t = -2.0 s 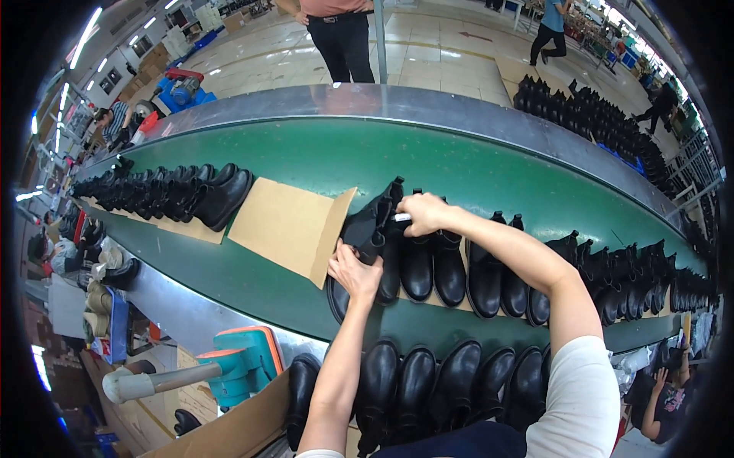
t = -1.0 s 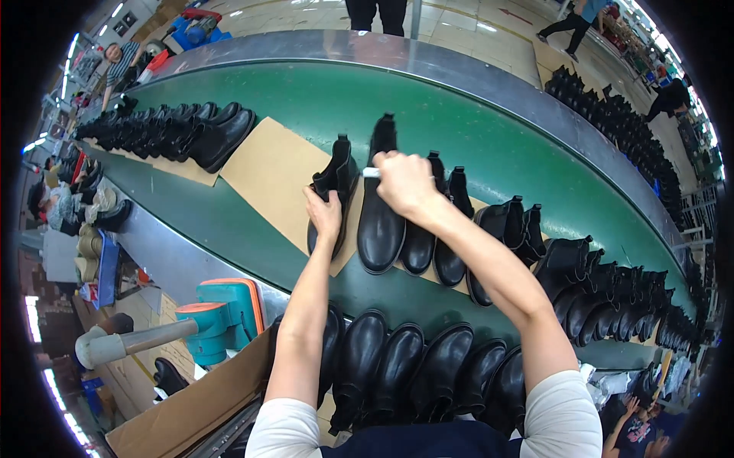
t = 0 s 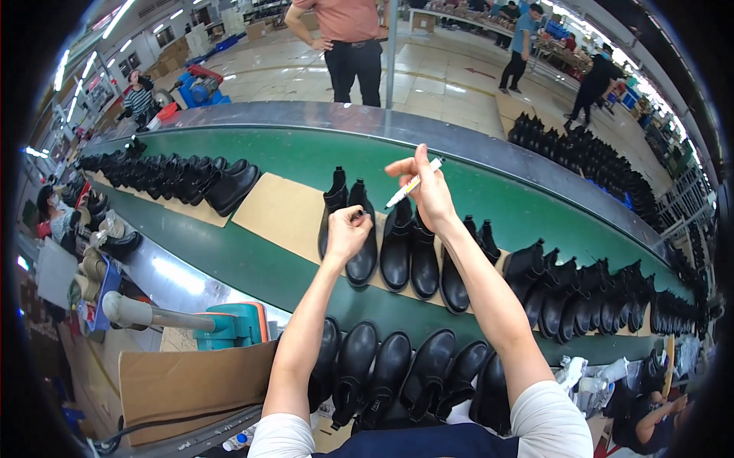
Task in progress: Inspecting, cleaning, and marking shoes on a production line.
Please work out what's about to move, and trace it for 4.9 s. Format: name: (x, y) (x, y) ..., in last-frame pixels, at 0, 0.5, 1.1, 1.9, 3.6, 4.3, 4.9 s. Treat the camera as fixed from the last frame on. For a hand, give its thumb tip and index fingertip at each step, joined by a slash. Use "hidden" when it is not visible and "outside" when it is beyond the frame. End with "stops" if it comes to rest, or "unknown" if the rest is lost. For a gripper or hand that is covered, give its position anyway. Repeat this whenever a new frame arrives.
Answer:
white marker pen: (413, 183) (519, 289) (489, 401) (295, 419) hidden hidden hidden
small black pen cap: (360, 213) (458, 284) hidden hidden hidden hidden hidden
black ankle boot: (427, 372) (427, 372) (427, 372) (427, 372) (427, 372) (427, 372) (441, 390)
left hand: (368, 217)/(354, 227) (466, 289)/(454, 302) (460, 413)/(453, 415) (302, 424)/(307, 424) unknown
right hand: (426, 147)/(391, 173) (542, 267)/(507, 272) (487, 393)/(471, 407) (375, 452)/(374, 443) (537, 374)/(532, 369) (433, 391)/(440, 368) (472, 405)/(468, 393)

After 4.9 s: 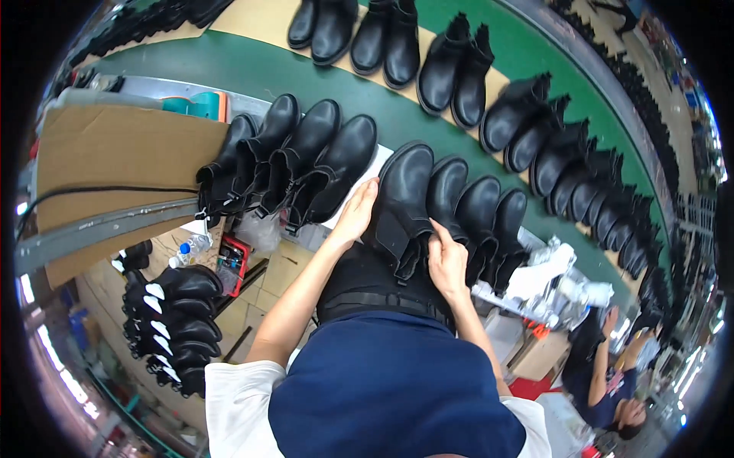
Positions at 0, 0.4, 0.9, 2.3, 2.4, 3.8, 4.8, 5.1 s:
black ankle boot: (403, 208) (415, 208) (395, 197) hidden hidden (401, 178) stops
left hand: (372, 185)/(377, 181) (385, 179)/(389, 172) (389, 175)/(388, 176) outside outside (303, 23)/(292, 23) outside outside
right hand: (435, 239)/(434, 222) (452, 241)/(450, 226) (392, 229)/(420, 195) (516, 187)/(523, 173) (515, 184)/(522, 169) (396, 228)/(412, 206) (595, 52)/(585, 63) (600, 42)/(593, 63)

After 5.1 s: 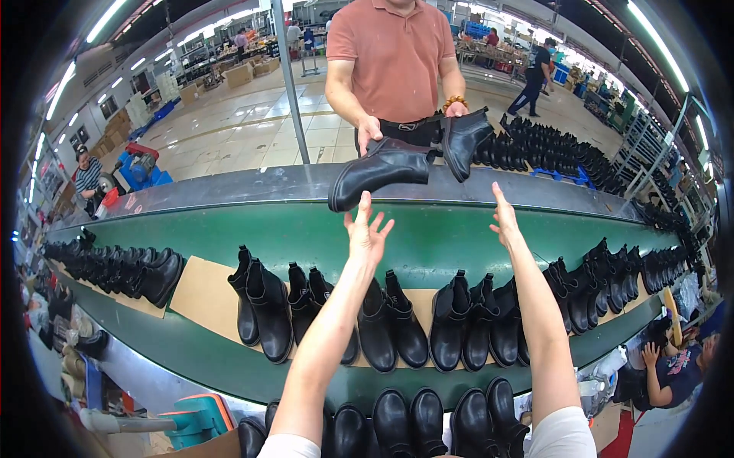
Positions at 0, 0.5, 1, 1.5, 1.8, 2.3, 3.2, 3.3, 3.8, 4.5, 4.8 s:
black ankle boot: (378, 174) (362, 226) (331, 271) (397, 359) outside (612, 456) (628, 345) (621, 346) (639, 352) (641, 356) hidden
black ankle boot: (464, 142) (488, 195) (533, 262) hidden hidden hidden (624, 429) (628, 417) (638, 378) (623, 380) hidden
left hand: (369, 201)/(356, 211) (328, 231)/(339, 225) (290, 274)/(304, 253) (351, 296)/(415, 279) (614, 415)/(605, 425) (637, 433)/(627, 443) (639, 325)/(625, 329) (633, 332)/(618, 331) (643, 337)/(630, 344) outside/(519, 444) (438, 455)/(437, 448)
right hand: (495, 188)/(499, 202) (490, 200)/(478, 205) (531, 266)/(511, 266) (577, 451)/(587, 405) unknown

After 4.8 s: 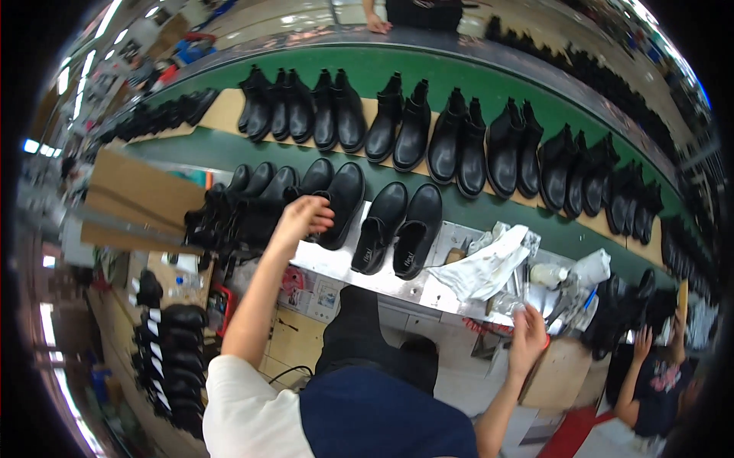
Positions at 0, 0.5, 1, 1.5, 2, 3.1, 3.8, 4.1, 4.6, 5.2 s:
black ankle boot: (380, 227) (392, 247) (421, 219) (394, 205) (383, 197) (372, 235) stops
black ankle boot: (417, 230) (416, 246) (451, 193) (429, 207) (418, 204) (404, 251) (420, 247) (413, 249) (414, 250) (413, 258)
brown rubber cleaning block: (456, 254) hidden hidden hidden hidden hidden (461, 257) (417, 262) (423, 265) (459, 251)
left hand: (320, 202)/(330, 207) (380, 240)/(375, 248) (368, 186)/(391, 201) (370, 181)/(403, 206) (369, 189)/(392, 195) (357, 225)/(361, 222) (425, 266)/(417, 267) (405, 252)/(410, 262) (406, 256)/(411, 265) (336, 208)/(351, 224)
right hand: (521, 316)/(525, 306) (428, 241)/(430, 248) (457, 225)/(428, 223) (487, 209)/(455, 209) (446, 208)/(454, 201) (419, 257)/(427, 257) (462, 267)/(471, 261) (424, 253)/(425, 253) (430, 253)/(432, 254) (447, 263)/(445, 260)

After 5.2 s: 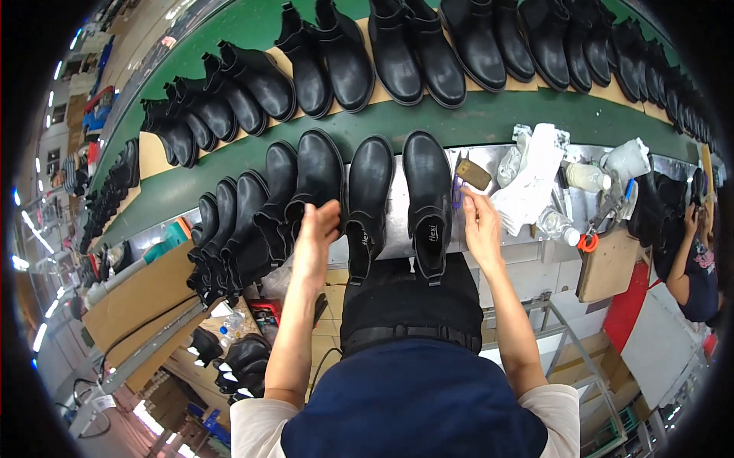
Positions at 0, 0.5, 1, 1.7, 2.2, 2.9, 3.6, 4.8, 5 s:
black ankle boot: (367, 206) (411, 201) (376, 170) (340, 163) (350, 104) (367, 83) (378, 92) (317, 133) (322, 132)
black ankle boot: (428, 203) (455, 195) (442, 169) (443, 154) (419, 99) (427, 85) (439, 189) (427, 205) (427, 205)
left hand: (312, 202)/(340, 200) (361, 196)/(388, 201) (356, 174)/(356, 149) (340, 159)/(352, 141) (318, 113)/(345, 104) (334, 97)/(365, 103) (339, 96)/(323, 110) (272, 142)/(313, 125) (276, 145)/(316, 131)
right hand: (470, 196)/(466, 190) (469, 183)/(462, 188) (459, 181)/(473, 153) (463, 152)/(462, 130) (468, 101)/(439, 104) (459, 91)/(436, 109) (461, 184)/(447, 181) (520, 176)/(526, 173) (532, 178)/(547, 183)

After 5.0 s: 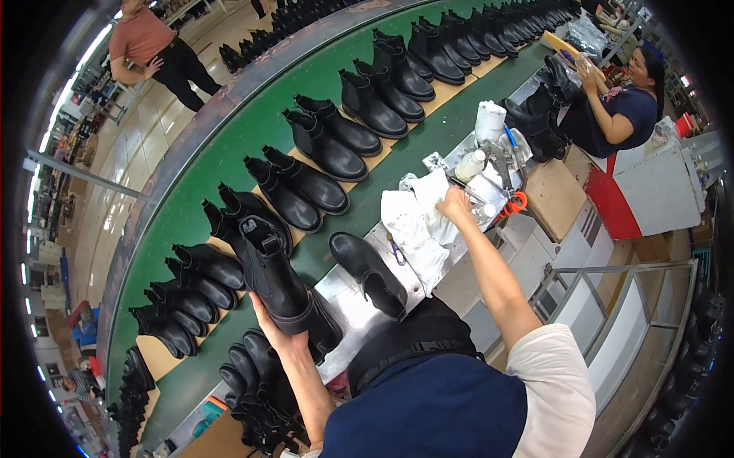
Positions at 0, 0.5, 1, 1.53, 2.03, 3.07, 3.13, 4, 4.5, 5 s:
black ankle boot: (273, 273) (287, 264) (310, 226) (317, 224) (322, 224) (269, 273) (277, 290) (329, 332) (263, 322) (308, 304)
black ankle boot: (369, 274) (369, 274) (369, 274) (369, 274) (369, 274) (369, 274) (369, 274) (391, 279) (403, 226) (404, 238)
small white cloth: (432, 192) (434, 186) (459, 238) (381, 252) (379, 250) (438, 195) (438, 195) (438, 195) hidden hidden
left hand: (251, 297)/(271, 276) (263, 280)/(284, 267) (284, 244)/(282, 240) (288, 240)/(275, 250) (300, 241)/(277, 252) (250, 290)/(274, 258) (239, 295)/(274, 268) (320, 302)/(324, 292) (243, 303)/(264, 263) (281, 274)/(285, 257)
right hand: (438, 204)/(451, 198) (443, 201)/(449, 193) (459, 239)/(453, 237) (363, 244)/(352, 231) (375, 237)/(363, 226) (382, 225)/(381, 197) (344, 236)/(361, 209) (342, 269)/(339, 260) (358, 186)/(320, 195) (367, 212)/(358, 193)

